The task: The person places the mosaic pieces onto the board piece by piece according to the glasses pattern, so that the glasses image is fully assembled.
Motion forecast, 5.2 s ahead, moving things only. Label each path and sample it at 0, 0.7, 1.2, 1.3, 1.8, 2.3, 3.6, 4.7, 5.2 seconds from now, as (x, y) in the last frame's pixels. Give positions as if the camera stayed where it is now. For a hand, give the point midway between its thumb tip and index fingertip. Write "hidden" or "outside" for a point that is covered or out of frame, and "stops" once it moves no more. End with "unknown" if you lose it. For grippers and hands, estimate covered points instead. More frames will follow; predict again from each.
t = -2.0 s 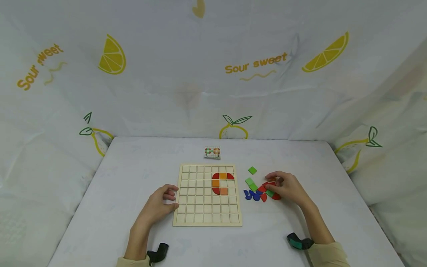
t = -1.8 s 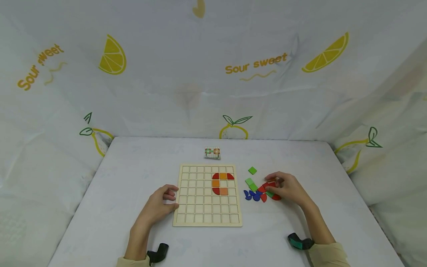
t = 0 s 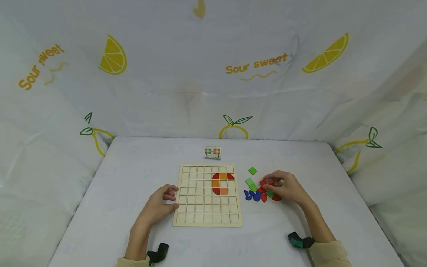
red quarter-circle tile: (263, 182) (247, 188) (240, 189) (238, 190) (233, 190) stops
right hand: (269, 185) (253, 191) (245, 191) (243, 192) (237, 192) (237, 192) (256, 182) (281, 178) (277, 177)

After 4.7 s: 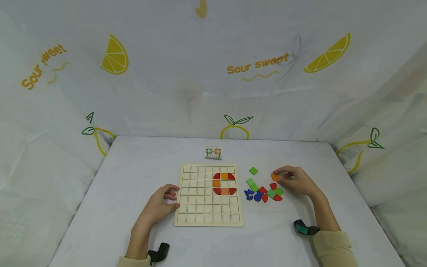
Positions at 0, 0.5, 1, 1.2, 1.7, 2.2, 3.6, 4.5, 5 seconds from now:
orange square tile: (275, 177) (272, 175) (256, 177) (247, 180) (234, 183) stops
blue semicircle tile: (247, 193) (247, 193) (247, 193) (247, 193) hidden hidden (245, 189) (244, 190) (235, 196)
right hand: (282, 178) (278, 177) (262, 180) (253, 182) (240, 185) (239, 186) (249, 192) (248, 193) (239, 200)

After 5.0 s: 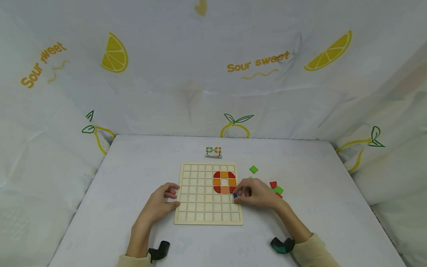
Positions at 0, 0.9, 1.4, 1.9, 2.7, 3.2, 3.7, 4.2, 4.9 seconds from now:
blue semicircle tile: (250, 190) (250, 190) (250, 190) (249, 189) (247, 187) (245, 186) (243, 188) (235, 202) (233, 206)
right hand: (239, 199) (238, 200) (252, 192) (255, 192) (250, 190) (250, 189) (248, 192) (240, 206) (238, 210)

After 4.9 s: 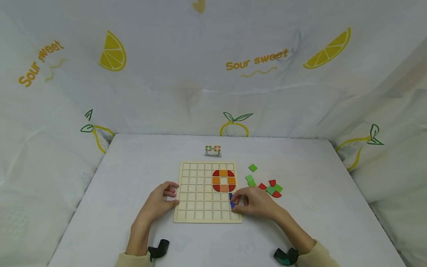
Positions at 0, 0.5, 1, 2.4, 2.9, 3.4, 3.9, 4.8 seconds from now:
blue semicircle tile: (248, 195) (248, 195) (248, 195) (244, 195) (230, 205) (227, 214) stops
right hand: (238, 209) (239, 209) (247, 201) (248, 199) (234, 209) (230, 218) (230, 216) (251, 177)

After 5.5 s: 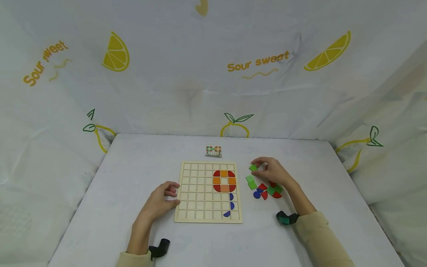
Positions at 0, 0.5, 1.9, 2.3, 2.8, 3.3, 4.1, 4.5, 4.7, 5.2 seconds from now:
green square tile: (253, 168) (253, 168) (209, 180) stops
right hand: (257, 170) (258, 169) (214, 181) (214, 180) (227, 176) (248, 174) (256, 177) stops

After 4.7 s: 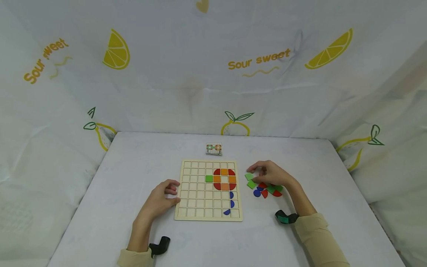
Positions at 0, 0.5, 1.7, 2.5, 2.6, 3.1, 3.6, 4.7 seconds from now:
light green square tile: (249, 176) (249, 176) (224, 175) (203, 177) stops
right hand: (256, 177) (255, 177) (231, 176) (209, 180) (209, 180) (208, 180) (217, 179) (255, 178)

